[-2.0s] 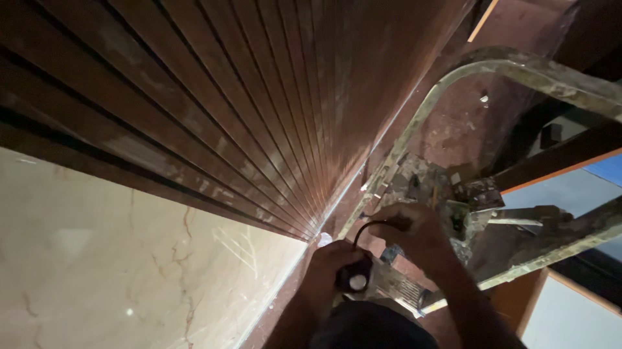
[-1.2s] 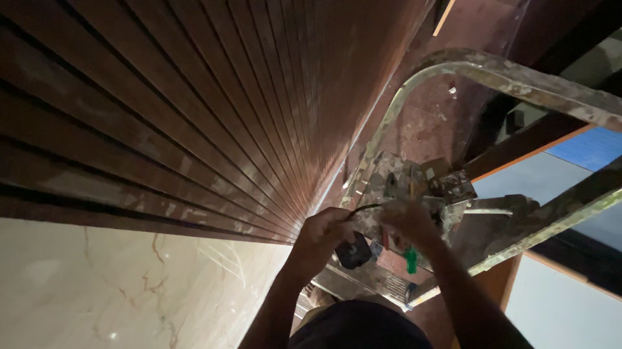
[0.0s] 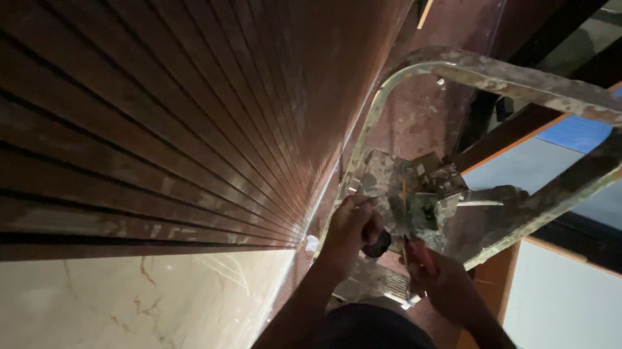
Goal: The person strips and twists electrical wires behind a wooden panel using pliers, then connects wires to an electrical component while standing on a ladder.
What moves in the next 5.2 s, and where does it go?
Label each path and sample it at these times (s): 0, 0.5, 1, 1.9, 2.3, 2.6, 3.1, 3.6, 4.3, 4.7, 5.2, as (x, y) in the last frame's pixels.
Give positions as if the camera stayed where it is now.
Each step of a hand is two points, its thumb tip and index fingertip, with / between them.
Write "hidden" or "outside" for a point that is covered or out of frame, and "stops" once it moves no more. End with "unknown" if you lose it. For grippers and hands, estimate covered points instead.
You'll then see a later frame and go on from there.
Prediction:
black electrical component with cable: (377, 243) (347, 229) (319, 231) (311, 242) (295, 217) (310, 224) (308, 212) (298, 195) (296, 216) (320, 182) (295, 200)
red-handled pliers: (412, 242) (376, 227) (345, 216) (338, 219) (346, 207) (343, 195) (341, 183) (339, 194) (350, 192) (337, 198) (346, 196)
left hand: (368, 206)/(375, 202) (335, 191)/(339, 197) (302, 192)/(308, 199) (287, 203)/(286, 201) (285, 191)/(287, 190) (284, 172)/(289, 175) (284, 157)/(288, 157) (269, 149)/(283, 162) (275, 159)/(292, 160) (241, 150)/(273, 150) (260, 144)/(278, 154)
right hand: (409, 258)/(405, 261) (379, 244)/(377, 217) (351, 228)/(346, 209) (341, 234)/(338, 224) (351, 219)/(349, 204) (344, 207)/(342, 192) (339, 197)/(342, 186) (335, 212)/(336, 190) (347, 211)/(341, 196) (338, 223)/(326, 207) (344, 214)/(339, 209)

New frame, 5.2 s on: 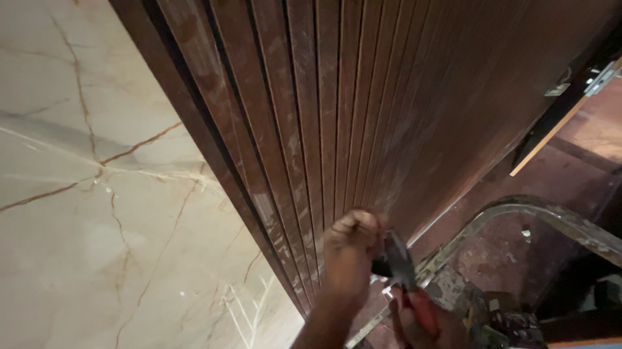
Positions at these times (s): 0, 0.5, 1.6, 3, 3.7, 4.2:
black electrical component with cable: (382, 267) hidden (378, 286) hidden (369, 284) (369, 284)
red-handled pliers: (412, 291) (421, 283) (412, 286) (419, 282) (402, 280) (405, 279)
left hand: (373, 212)/(383, 225) (374, 250)/(383, 254) (378, 241)/(382, 251) (372, 248)/(361, 247) (358, 242)/(368, 251) (362, 244)/(369, 255)
right hand: (404, 309)/(398, 302) (414, 296)/(413, 296) (408, 293)/(411, 267) (409, 290)/(401, 287) (397, 298)/(403, 275) (401, 297)/(403, 286)

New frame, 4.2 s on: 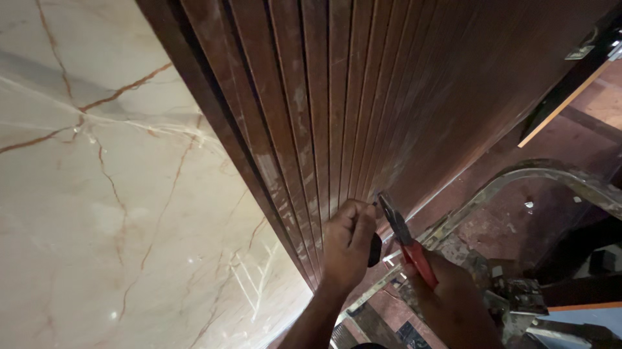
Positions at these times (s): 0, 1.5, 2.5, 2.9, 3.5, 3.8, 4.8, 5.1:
black electrical component with cable: (374, 250) hidden hidden hidden hidden (386, 254) hidden hidden
red-handled pliers: (410, 245) (415, 253) (410, 254) (411, 259) (427, 239) (417, 249) (424, 248) (421, 253)
left hand: (369, 211)/(376, 222) (377, 212)/(380, 218) (375, 212)/(376, 222) (398, 243)/(380, 230) (378, 205)/(373, 214) (379, 217)/(383, 223) (380, 209)/(388, 219) (382, 212)/(388, 216)
right hand: (406, 263)/(408, 253) (410, 266)/(412, 252) (404, 267)/(408, 256) (401, 271)/(401, 275) (424, 242)/(407, 245) (409, 263)/(407, 273) (421, 261)/(423, 250) (413, 264)/(416, 258)

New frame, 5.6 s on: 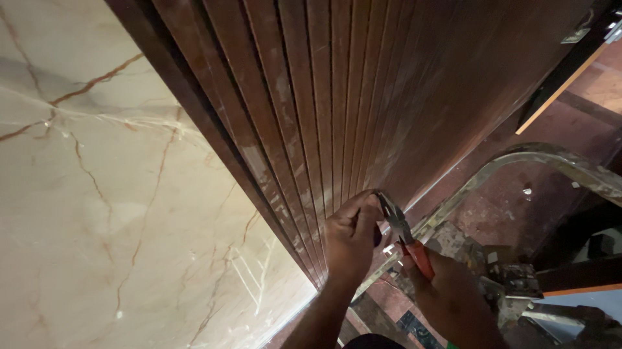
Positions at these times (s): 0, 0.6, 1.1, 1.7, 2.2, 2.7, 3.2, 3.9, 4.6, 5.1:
black electrical component with cable: (376, 235) (375, 238) (374, 198) (399, 212) (391, 219) (380, 221) (393, 213) (423, 210) (399, 217) (395, 214)
red-handled pliers: (411, 244) (408, 246) (394, 281) (429, 235) (416, 226) (411, 229) (398, 231) (447, 247) (429, 221) (420, 226)
left hand: (371, 202)/(382, 208) (371, 194)/(378, 196) (336, 156)/(342, 169) (384, 165)/(397, 162) (385, 180)/(390, 168) (380, 183)/(382, 172) (369, 170)/(371, 174) (410, 144)/(415, 144) (400, 167)/(404, 161) (393, 168)/(395, 165)
right hand: (404, 261)/(401, 253) (396, 255)/(403, 255) (394, 271)/(396, 280) (418, 247)/(420, 244) (408, 238)/(412, 225) (402, 238)/(407, 249) (390, 243)/(392, 242) (431, 257)/(426, 263) (415, 228)/(419, 240) (405, 237)/(417, 246)

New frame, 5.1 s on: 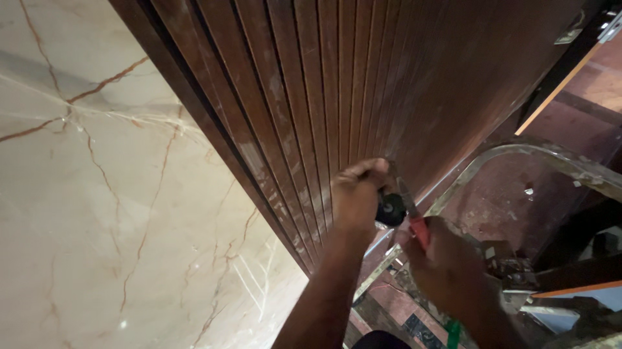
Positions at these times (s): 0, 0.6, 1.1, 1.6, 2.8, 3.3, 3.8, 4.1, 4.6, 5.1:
black electrical component with cable: (391, 209) (411, 194) (415, 192) (413, 206) (385, 231) (381, 235) (396, 227) (392, 222) (385, 222) (382, 227)
red-handled pliers: (415, 220) (414, 218) (425, 233) (438, 269) (432, 243) (425, 242) (414, 257) (412, 266) (416, 281) (419, 294)
left hand: (387, 165)/(390, 162) (387, 140)/(402, 143) (394, 140)/(408, 139) (395, 139)/(405, 145) (393, 185)/(400, 193) (392, 187)/(398, 197) (383, 180)/(392, 187) (376, 172)/(385, 179) (371, 168)/(378, 177) (369, 173)/(376, 180)
right hand: (401, 232)/(414, 240) (403, 231)/(418, 232) (416, 251)/(427, 248) (431, 283)/(440, 283) (423, 253)/(427, 253) (421, 257)/(425, 259) (402, 267)/(405, 273) (399, 273)/(407, 286) (403, 295)/(414, 298) (406, 309)/(415, 310)

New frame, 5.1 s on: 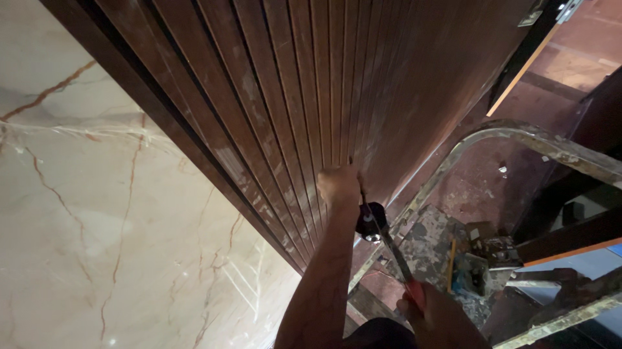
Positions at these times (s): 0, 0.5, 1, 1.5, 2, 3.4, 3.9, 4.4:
black electrical component with cable: (370, 220) (369, 223) (370, 221) (370, 216) (367, 215) (365, 260) (365, 271) (378, 262)
red-handled pliers: (410, 282) (412, 289) (416, 293) (418, 299) (419, 304) (419, 197) (416, 188) (428, 194)
left hand: (353, 167)/(360, 173) (351, 171)/(353, 177) (352, 170)/(357, 175) (353, 166)/(355, 173) (355, 172)/(354, 176) (370, 237)/(379, 214) (389, 248)/(391, 242) (384, 218)/(386, 224)
right hand: (399, 298)/(408, 298) (405, 308)/(412, 302) (402, 309)/(409, 298) (401, 317)/(407, 302) (406, 322)/(414, 303) (396, 208)/(396, 212) (390, 192)/(392, 179) (395, 197)/(399, 184)

